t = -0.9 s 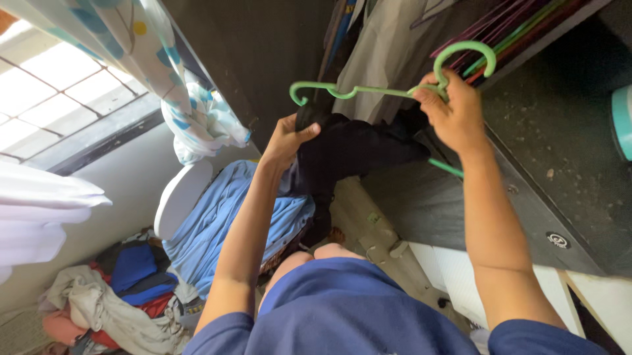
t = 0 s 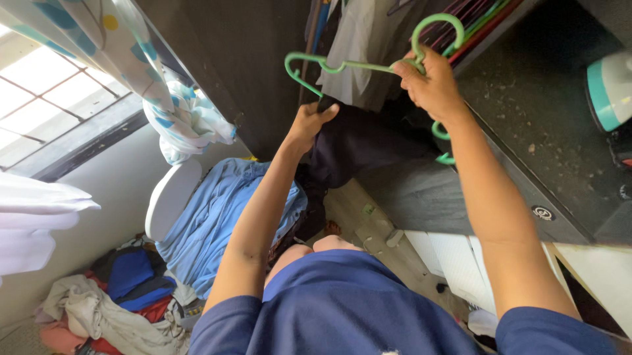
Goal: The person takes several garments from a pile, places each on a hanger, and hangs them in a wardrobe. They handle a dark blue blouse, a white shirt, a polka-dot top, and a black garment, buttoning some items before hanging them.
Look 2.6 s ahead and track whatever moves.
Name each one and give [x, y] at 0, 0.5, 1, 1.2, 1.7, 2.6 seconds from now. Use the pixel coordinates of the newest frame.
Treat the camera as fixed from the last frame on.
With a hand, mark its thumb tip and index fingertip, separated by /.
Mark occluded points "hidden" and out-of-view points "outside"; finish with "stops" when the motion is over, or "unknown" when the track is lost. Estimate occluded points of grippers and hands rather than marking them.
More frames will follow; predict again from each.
green plastic hanger: [400, 69] [391, 61] [411, 63] [410, 66] [399, 73] [432, 70]
black garment: [360, 143] [359, 134] [361, 132] [362, 128] [358, 143] [377, 147]
left hand: [336, 104]/[334, 107] [370, 169]/[361, 155] [379, 171]/[379, 161] [385, 162]/[385, 159] [358, 169]/[359, 162] [350, 104]/[344, 100]
right hand: [385, 73]/[390, 75] [382, 57]/[386, 47] [402, 58]/[406, 52] [399, 61]/[402, 56] [389, 72]/[388, 66] [425, 72]/[418, 66]

